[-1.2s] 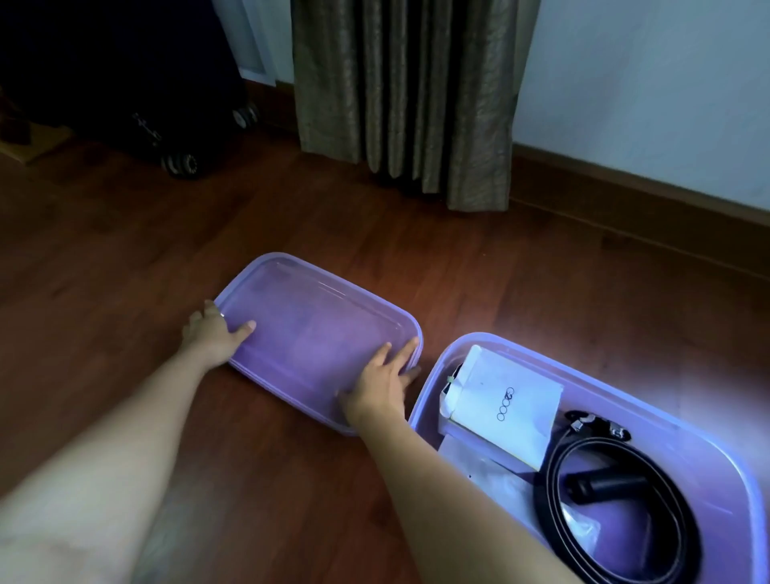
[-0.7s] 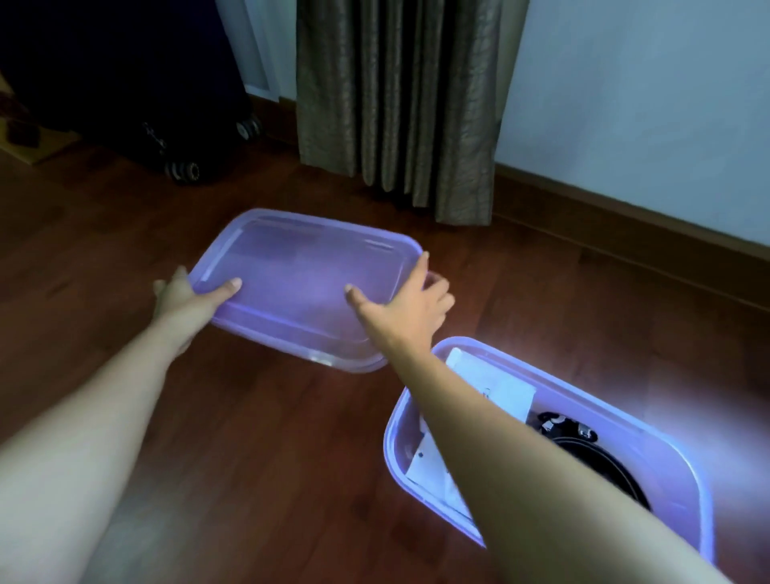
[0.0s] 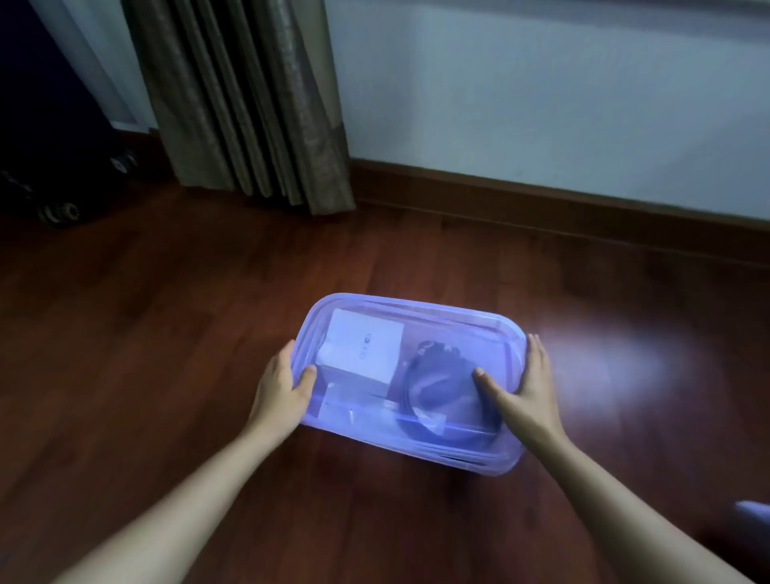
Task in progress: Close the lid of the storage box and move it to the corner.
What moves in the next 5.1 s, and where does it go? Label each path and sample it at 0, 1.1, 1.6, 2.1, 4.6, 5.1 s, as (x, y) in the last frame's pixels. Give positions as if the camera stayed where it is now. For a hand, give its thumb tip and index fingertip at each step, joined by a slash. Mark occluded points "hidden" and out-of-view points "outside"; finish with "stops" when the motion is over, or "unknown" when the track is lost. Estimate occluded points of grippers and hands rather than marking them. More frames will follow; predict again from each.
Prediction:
translucent purple lid: (409, 379) (409, 381) (409, 383) (413, 382) (107, 201) (137, 180)
purple plastic storage box with contents: (409, 391) (409, 391) (409, 391) (414, 389) (88, 194) (120, 175)
left hand: (308, 368)/(291, 341) (327, 299)/(330, 308) (327, 299)/(328, 304) (313, 338)/(303, 364) unknown
right hand: (475, 374)/(527, 335) (510, 336)/(514, 334) (520, 335)/(516, 339) (500, 382)/(521, 385) (113, 215)/(158, 207) (136, 204)/(151, 176)

